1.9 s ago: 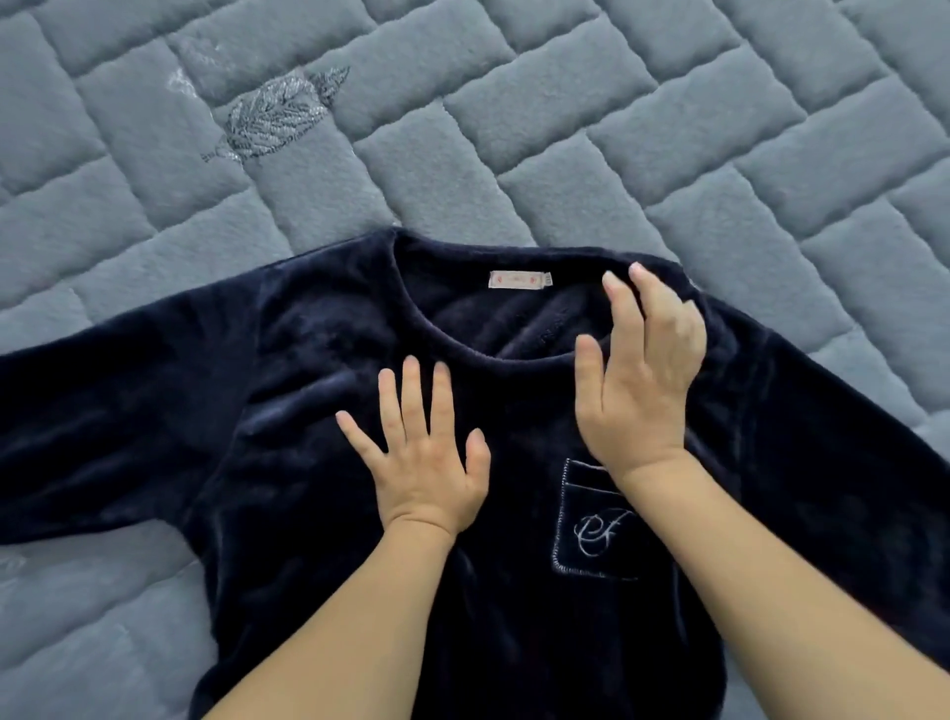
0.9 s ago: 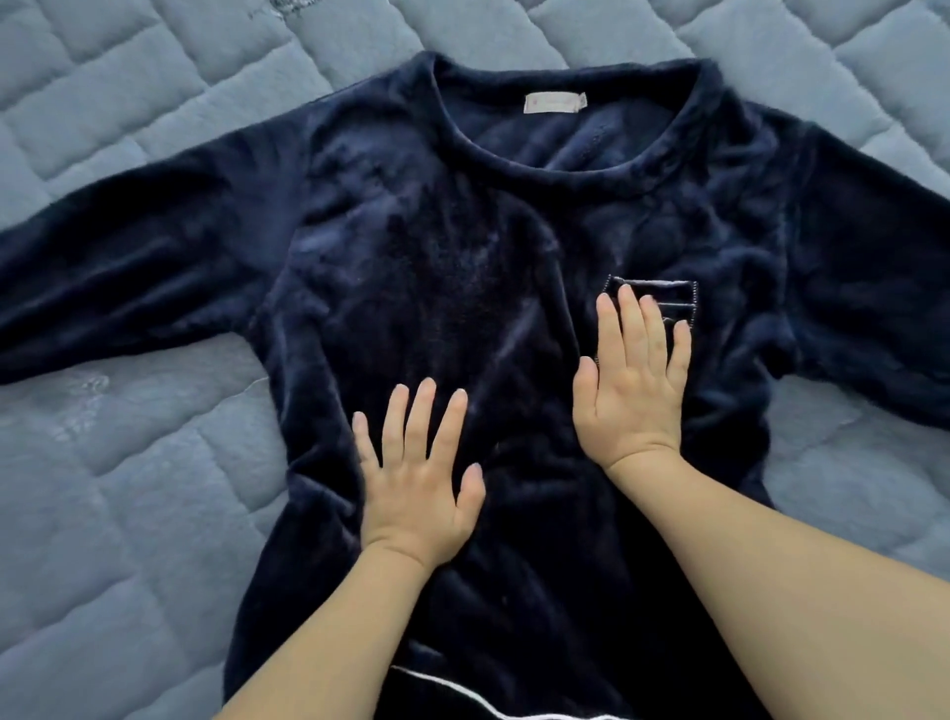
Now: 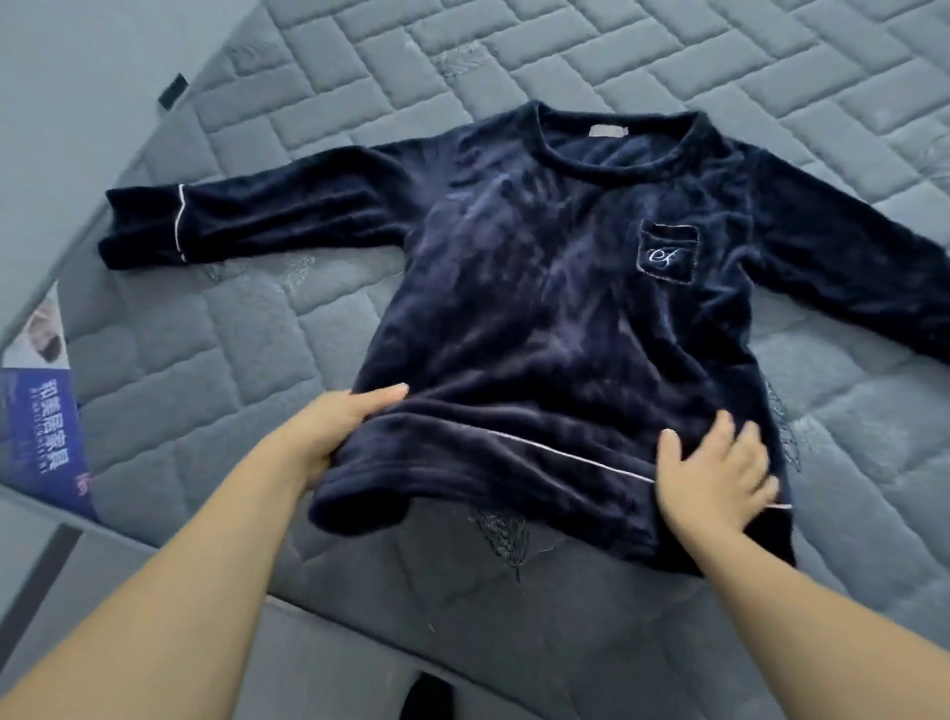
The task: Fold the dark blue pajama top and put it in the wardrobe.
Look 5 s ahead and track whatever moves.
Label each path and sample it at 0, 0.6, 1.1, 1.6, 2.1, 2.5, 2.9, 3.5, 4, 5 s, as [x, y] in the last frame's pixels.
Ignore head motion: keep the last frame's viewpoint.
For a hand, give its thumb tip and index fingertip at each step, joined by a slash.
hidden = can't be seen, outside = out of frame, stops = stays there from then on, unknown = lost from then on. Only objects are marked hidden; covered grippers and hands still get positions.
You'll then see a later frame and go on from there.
dark blue pajama top: [572, 327] [582, 359] [569, 353] [564, 333] [576, 283] [565, 283] [558, 298] [568, 299] [554, 327] [462, 238]
left hand: [412, 393]/[407, 414] [385, 476]/[329, 443] [533, 365]/[507, 323] [529, 223]/[513, 189] [530, 139]/[520, 111] [531, 143]/[523, 136] [520, 245]/[506, 237] [538, 206]/[516, 177] [531, 193]/[507, 172] [209, 231]/[202, 237]
right hand: [665, 437]/[727, 419] [759, 518]/[842, 523] [629, 371]/[670, 335] [622, 234]/[663, 211] [661, 149]/[692, 127] [666, 149]/[676, 148] [656, 219]/[667, 230] [630, 223]/[654, 194] [616, 209]/[639, 184] [373, 232]/[391, 196]

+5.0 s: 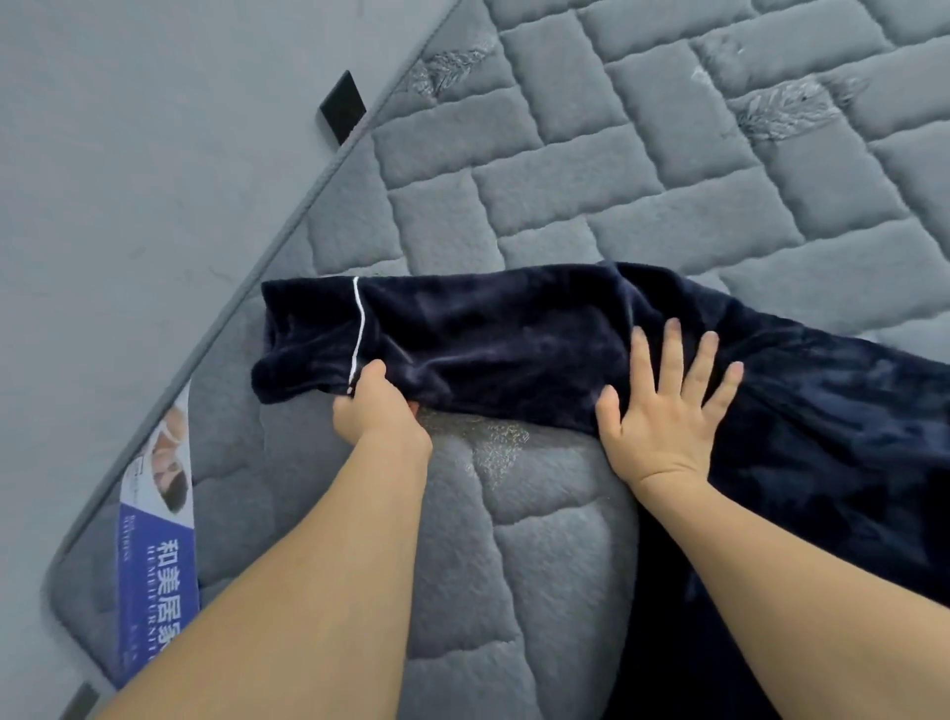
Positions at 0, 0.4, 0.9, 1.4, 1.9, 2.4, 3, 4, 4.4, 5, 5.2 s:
dark blue pajama top: [816, 505] outside outside outside outside outside outside outside outside outside outside
left hand: [386, 364]/[375, 374] [706, 310]/[692, 293] outside outside outside outside outside [771, 400]/[734, 401] [770, 401]/[740, 370] outside outside
right hand: [608, 391]/[643, 335] [897, 499]/[908, 434] outside outside outside outside outside outside outside outside outside

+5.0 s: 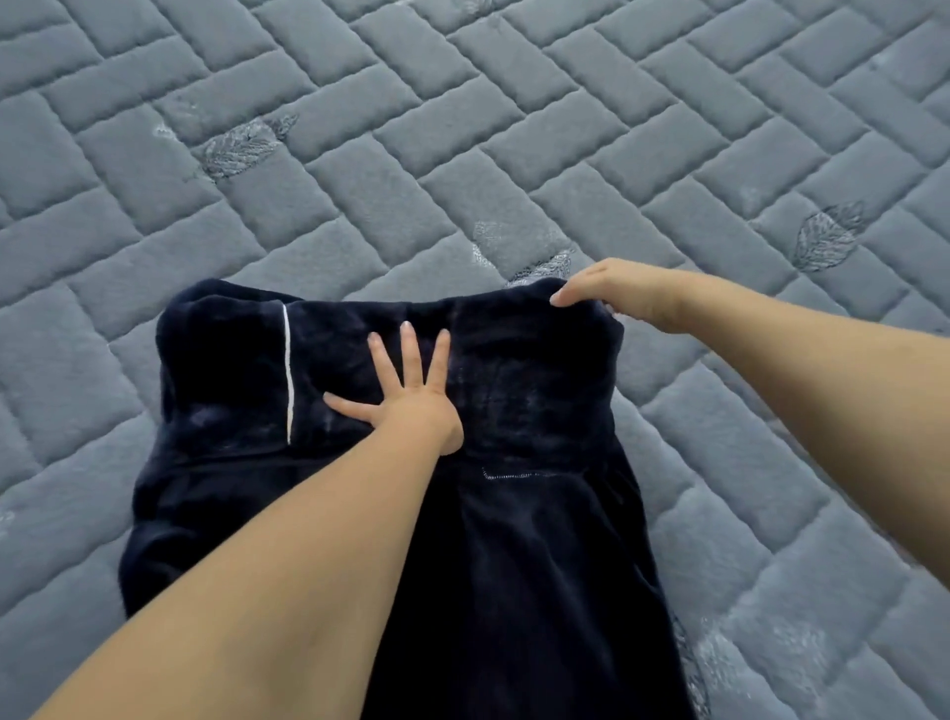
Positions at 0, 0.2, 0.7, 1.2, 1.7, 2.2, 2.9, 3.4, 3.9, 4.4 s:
dark blue pajama top: [438, 520] [450, 511] [456, 514] [435, 520] [414, 597] [409, 603] [385, 564] [423, 448] [420, 448] [432, 429]
left hand: [413, 439]/[434, 324] [415, 444]/[433, 326] [424, 447]/[428, 329] [425, 433]/[437, 324] outside/[366, 631] outside [144, 511]/[158, 500] [326, 355]/[306, 319] [332, 352]/[316, 321] [296, 287]/[275, 287]
right hand: [549, 303]/[557, 320] [560, 320]/[590, 336] [516, 387]/[522, 334] [529, 380]/[538, 331] outside/[465, 674] outside [645, 584]/[640, 554] [460, 397]/[502, 383] [505, 412]/[518, 380] [631, 254]/[653, 269]

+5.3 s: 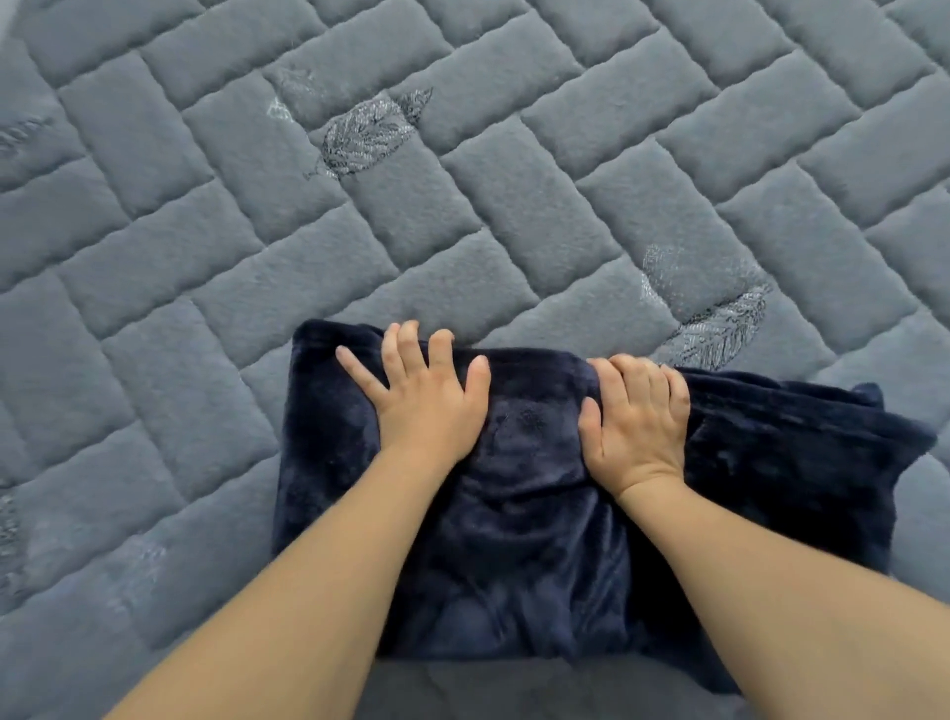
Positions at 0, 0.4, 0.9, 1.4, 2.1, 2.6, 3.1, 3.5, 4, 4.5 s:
dark blue pajama top: [572, 505] [577, 521] [483, 507] [436, 511] outside hidden outside [507, 695] [491, 674] [509, 706]
left hand: [477, 361]/[446, 337] [352, 465]/[320, 451] [352, 506]/[344, 483] [346, 485]/[349, 479] unknown
right hand: [588, 396]/[602, 364] [590, 402]/[605, 367] [351, 366]/[394, 373] [359, 355]/[391, 363] unknown

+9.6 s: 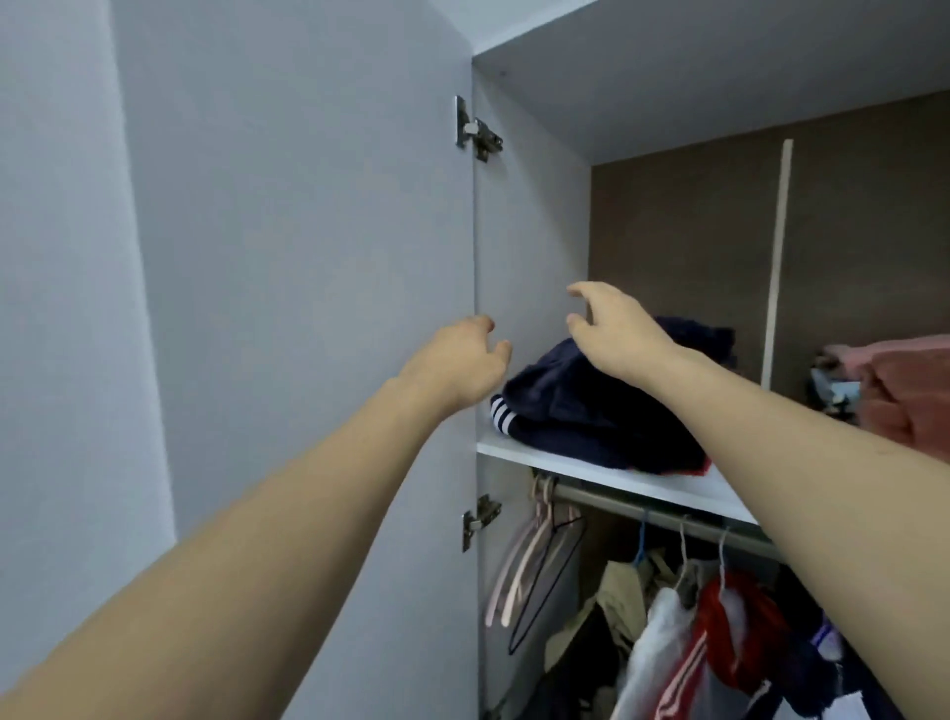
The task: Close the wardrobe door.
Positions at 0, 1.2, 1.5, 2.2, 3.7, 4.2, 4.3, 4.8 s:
plain white wardrobe door: [312, 371] [362, 467] [223, 482] [583, 430] [587, 519] stops
left hand: [502, 338]/[484, 319] [240, 416]/[222, 445] [485, 446]/[420, 395] [779, 428]/[629, 344] outside unknown
right hand: [573, 312]/[570, 286] [199, 249]/[225, 226] [456, 248]/[454, 212] [788, 282]/[766, 217] unknown

